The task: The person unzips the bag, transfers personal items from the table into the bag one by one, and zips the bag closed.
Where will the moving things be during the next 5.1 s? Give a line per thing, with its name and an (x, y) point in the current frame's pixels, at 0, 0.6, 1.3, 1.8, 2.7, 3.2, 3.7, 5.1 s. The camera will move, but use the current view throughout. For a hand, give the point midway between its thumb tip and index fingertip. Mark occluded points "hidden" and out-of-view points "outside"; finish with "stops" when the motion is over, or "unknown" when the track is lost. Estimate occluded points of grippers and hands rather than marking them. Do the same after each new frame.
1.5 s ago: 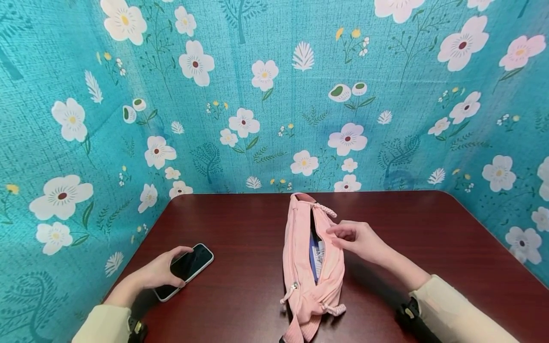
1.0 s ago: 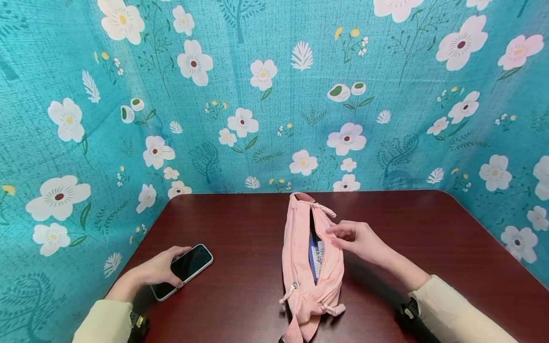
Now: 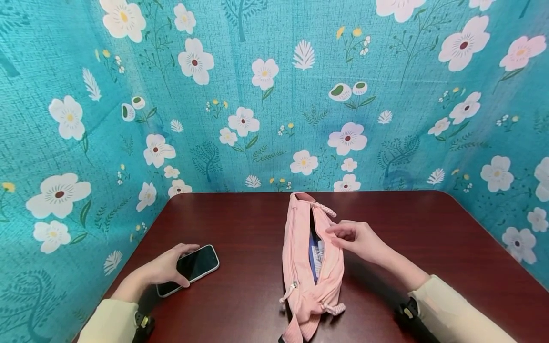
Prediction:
smartphone in light blue case: (188, 271) (188, 273) (207, 256) (250, 235) (299, 243) (308, 246) (313, 249) (316, 254)
left hand: (199, 267) (200, 266) (215, 249) (253, 235) (293, 237) (306, 237) (311, 239) (319, 244)

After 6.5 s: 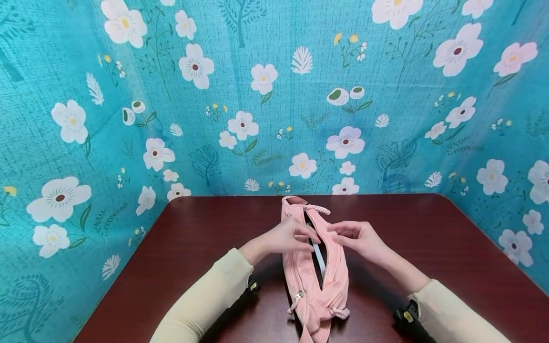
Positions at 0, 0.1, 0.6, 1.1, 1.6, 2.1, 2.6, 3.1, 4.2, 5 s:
left hand: (321, 247) (320, 245) (325, 242) (320, 238) (307, 215) (308, 210) (306, 210) (306, 209) stops
right hand: (336, 234) (335, 234) (336, 235) (336, 234) (336, 235) (337, 235) (337, 235) (336, 214) (316, 208) (316, 209)

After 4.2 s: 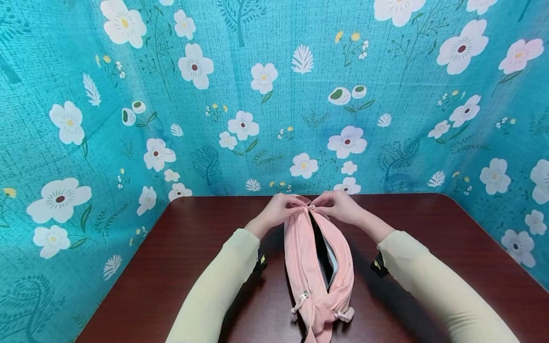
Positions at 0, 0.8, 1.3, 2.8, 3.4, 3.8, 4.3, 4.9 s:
left hand: (310, 209) (310, 208) (313, 207) (311, 207) (309, 207) (299, 208) (302, 268) (312, 301)
right hand: (316, 208) (317, 210) (320, 216) (332, 288) (327, 257) (326, 222) (316, 206) (310, 209)

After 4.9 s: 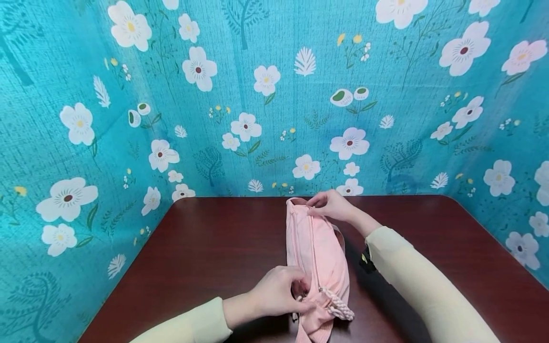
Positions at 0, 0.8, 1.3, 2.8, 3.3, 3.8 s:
left hand: (313, 301) (303, 296) (288, 279) (276, 248) (277, 239) (278, 236)
right hand: (312, 210) (317, 214) (332, 212) (358, 231) (364, 239) (366, 243)

